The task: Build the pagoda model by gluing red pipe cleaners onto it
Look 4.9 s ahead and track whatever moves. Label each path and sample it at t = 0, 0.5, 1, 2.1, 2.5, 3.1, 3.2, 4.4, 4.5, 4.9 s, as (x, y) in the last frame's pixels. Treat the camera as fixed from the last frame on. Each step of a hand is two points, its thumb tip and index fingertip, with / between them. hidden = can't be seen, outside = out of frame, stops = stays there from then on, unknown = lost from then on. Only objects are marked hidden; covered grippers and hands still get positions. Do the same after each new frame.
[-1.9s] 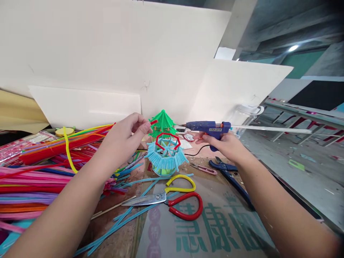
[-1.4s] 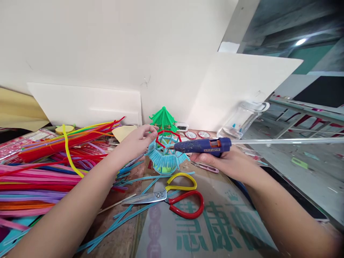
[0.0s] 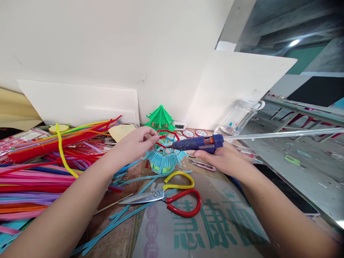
blue hot glue gun: (199, 144) (199, 144) (199, 144) (211, 137) (208, 138) (204, 141) (203, 141) (202, 143) (202, 143) (214, 135)
right hand: (193, 150)/(187, 147) (192, 151)/(187, 148) (190, 151)/(184, 141) (205, 144)/(205, 153) (203, 146)/(199, 145) (197, 147)/(194, 142) (197, 147)/(195, 142) (196, 150)/(194, 147) (199, 149)/(198, 150) (208, 141)/(213, 152)

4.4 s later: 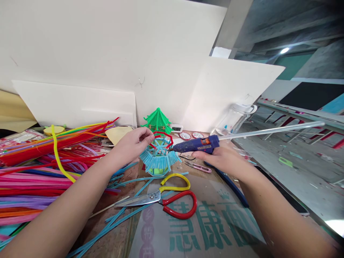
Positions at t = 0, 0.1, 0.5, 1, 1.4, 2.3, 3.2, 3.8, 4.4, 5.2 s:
blue hot glue gun: (197, 145) (197, 145) (208, 137) (199, 143) (198, 143) (198, 143) (198, 144) (207, 136) (189, 140) (188, 142)
right hand: (192, 152)/(190, 149) (194, 151)/(193, 152) (203, 143)/(208, 154) (194, 149)/(193, 147) (192, 148)/(191, 145) (191, 150)/(188, 145) (191, 149)/(189, 142) (201, 143)/(201, 151) (192, 143)/(192, 145) (197, 140)/(197, 143)

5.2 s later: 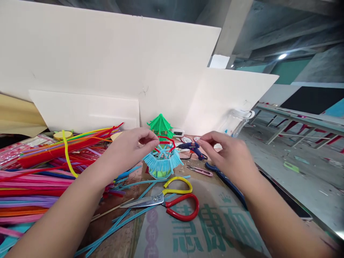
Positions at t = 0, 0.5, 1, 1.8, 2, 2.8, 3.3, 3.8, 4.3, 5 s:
short red pipe cleaner piece: (164, 143) (162, 144) (164, 152) (163, 154) (164, 152) (166, 152) (164, 153) (164, 153) (166, 152) (165, 151)
left hand: (159, 141)/(157, 144) (160, 144)/(158, 148) (152, 148)/(158, 144) (155, 151)/(158, 149) (155, 151)/(158, 149) (156, 151)/(159, 149) (156, 151)/(159, 149) (155, 152)/(159, 149) (155, 151)/(159, 149) (161, 144)/(162, 140)
right hand: (198, 144)/(198, 147) (165, 146)/(163, 144) (169, 152)/(168, 152) (167, 154)/(168, 155) (169, 153)/(169, 154) (168, 153)/(167, 150) (168, 153)/(166, 152) (168, 152)/(166, 151) (172, 152)/(167, 148) (174, 149)/(170, 149)

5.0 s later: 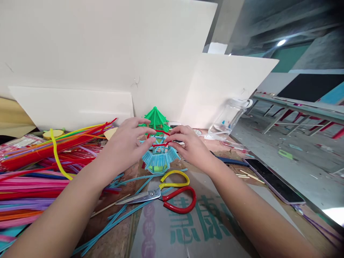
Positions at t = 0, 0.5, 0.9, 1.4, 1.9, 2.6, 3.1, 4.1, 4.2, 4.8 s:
left hand: (154, 138)/(155, 134) (161, 146)/(162, 144) (159, 143)/(159, 145) (160, 144)/(160, 146) (153, 138)/(153, 131) (159, 152)/(156, 130) (160, 152)/(156, 131) (156, 174)/(140, 142) (157, 175)/(139, 145) (151, 173)/(155, 168)
right hand: (169, 143)/(165, 142) (169, 142)/(166, 143) (169, 143)/(166, 143) (170, 143)/(166, 144) (178, 132)/(177, 135) (162, 146)/(160, 145) (160, 147)/(159, 146) (189, 117)/(185, 122) (188, 140)/(187, 144) (175, 166)/(170, 169)

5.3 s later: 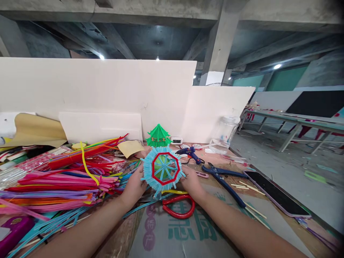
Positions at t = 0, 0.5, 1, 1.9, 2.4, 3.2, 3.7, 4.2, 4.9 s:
right hand: (179, 177)/(170, 173) (193, 154)/(189, 155) (185, 165)/(178, 163) (183, 168)/(178, 170) (190, 162)/(188, 172) (180, 175)/(166, 169) (177, 177)/(165, 172) (179, 169)/(182, 172) (179, 165)/(178, 167)

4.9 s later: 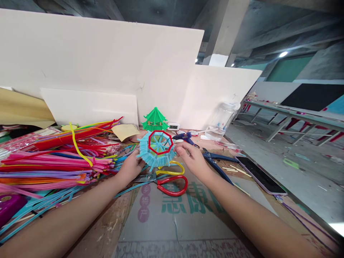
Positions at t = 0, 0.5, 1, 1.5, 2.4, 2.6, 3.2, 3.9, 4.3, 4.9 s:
right hand: (176, 148)/(174, 151) (174, 146)/(175, 154) (189, 134)/(191, 142) (189, 135)/(187, 129) (184, 138)/(183, 143) (192, 134)/(189, 133) (190, 152)/(187, 152) (191, 138)/(188, 142) (189, 147)/(184, 138) (186, 140)/(184, 141)

